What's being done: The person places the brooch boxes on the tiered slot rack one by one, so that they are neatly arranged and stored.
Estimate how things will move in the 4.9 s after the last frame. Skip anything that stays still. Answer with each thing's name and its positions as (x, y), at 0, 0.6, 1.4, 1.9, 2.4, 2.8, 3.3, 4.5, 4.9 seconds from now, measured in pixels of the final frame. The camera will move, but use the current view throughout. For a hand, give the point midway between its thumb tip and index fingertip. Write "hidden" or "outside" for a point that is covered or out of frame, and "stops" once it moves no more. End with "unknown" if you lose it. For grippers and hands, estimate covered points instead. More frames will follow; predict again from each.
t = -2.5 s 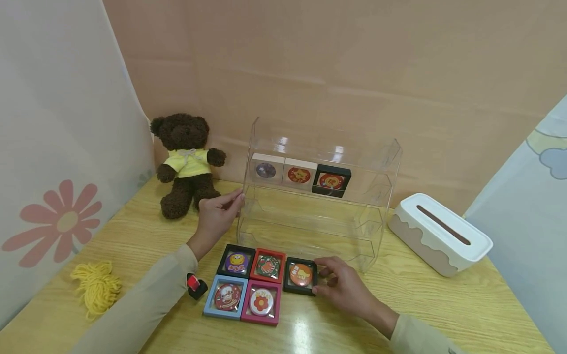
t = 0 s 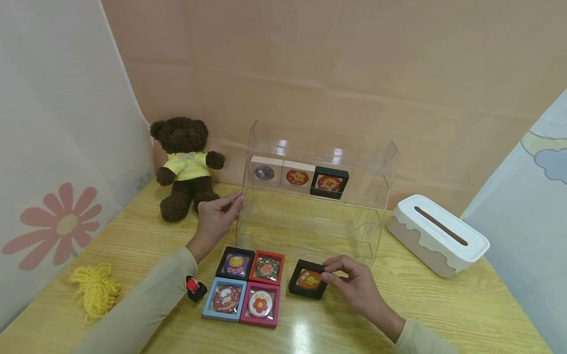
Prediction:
black box with orange brooch: (308, 279) (319, 267) (338, 243) (351, 222) (364, 201) (374, 190) (380, 177) (373, 171) (366, 176)
right hand: (329, 280) (341, 269) (364, 244) (377, 223) (391, 201) (403, 188) (410, 175) (399, 165) (392, 169)

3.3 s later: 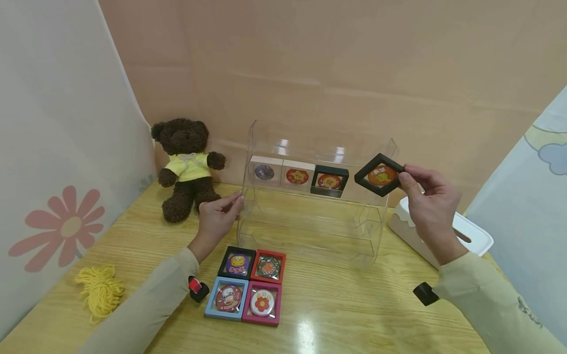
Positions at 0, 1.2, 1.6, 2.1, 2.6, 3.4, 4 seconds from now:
black box with orange brooch: (380, 175) (373, 169) (367, 174) (363, 181) (360, 185) stops
right hand: (410, 172) (399, 162) (392, 166) (387, 173) (382, 178) (383, 179) (327, 240)

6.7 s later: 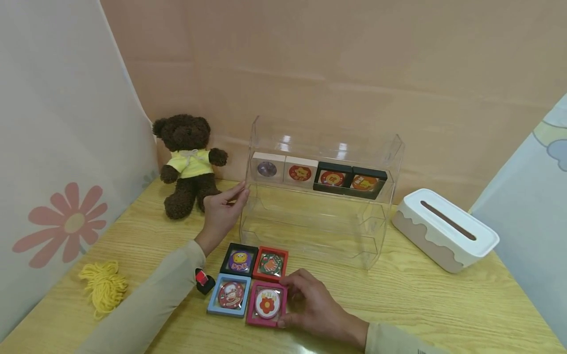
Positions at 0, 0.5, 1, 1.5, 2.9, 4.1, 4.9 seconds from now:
pink box with flower brooch: (268, 304) (266, 303) (270, 311) (281, 304) (336, 231) (310, 200) (290, 195)
right hand: (280, 307) (283, 305) (287, 305) (303, 298) (367, 232) (336, 202) (311, 195)

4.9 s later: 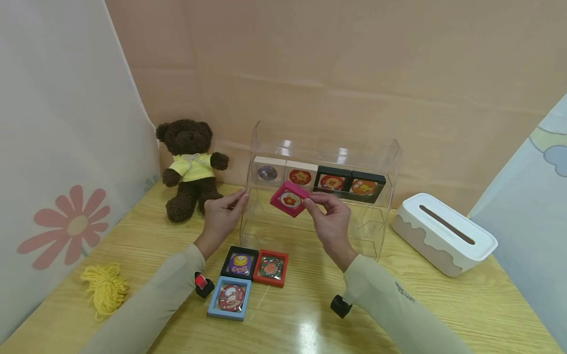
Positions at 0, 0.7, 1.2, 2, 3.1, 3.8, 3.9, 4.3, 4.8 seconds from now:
pink box with flower brooch: (291, 199) (279, 203) (275, 205) (267, 207) stops
right hand: (311, 199) (296, 202) (290, 203) (283, 203) (294, 214) (290, 263) (290, 265) (286, 270) (285, 272)

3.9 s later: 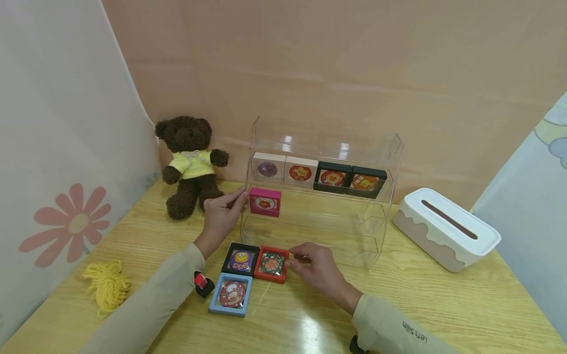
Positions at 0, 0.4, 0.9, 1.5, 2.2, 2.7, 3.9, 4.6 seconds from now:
red box with green brooch: (272, 265) (272, 265) (272, 265) (273, 271) (275, 271) (278, 270) (293, 234) (304, 211)
right hand: (291, 261) (287, 266) (286, 269) (287, 271) (287, 270) (293, 262) (315, 228) (330, 206)

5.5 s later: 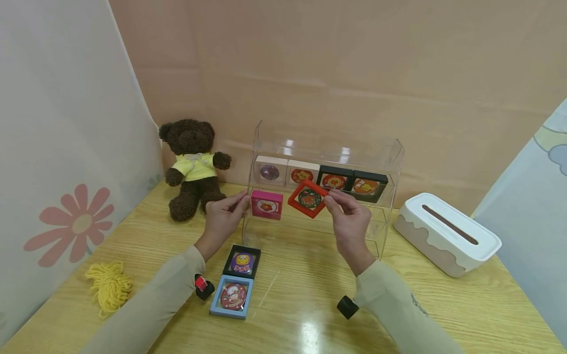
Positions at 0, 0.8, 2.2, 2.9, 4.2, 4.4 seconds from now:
red box with green brooch: (308, 199) (303, 203) (298, 210) stops
right hand: (333, 196) (324, 199) (315, 206) (313, 206) (306, 224) (295, 233)

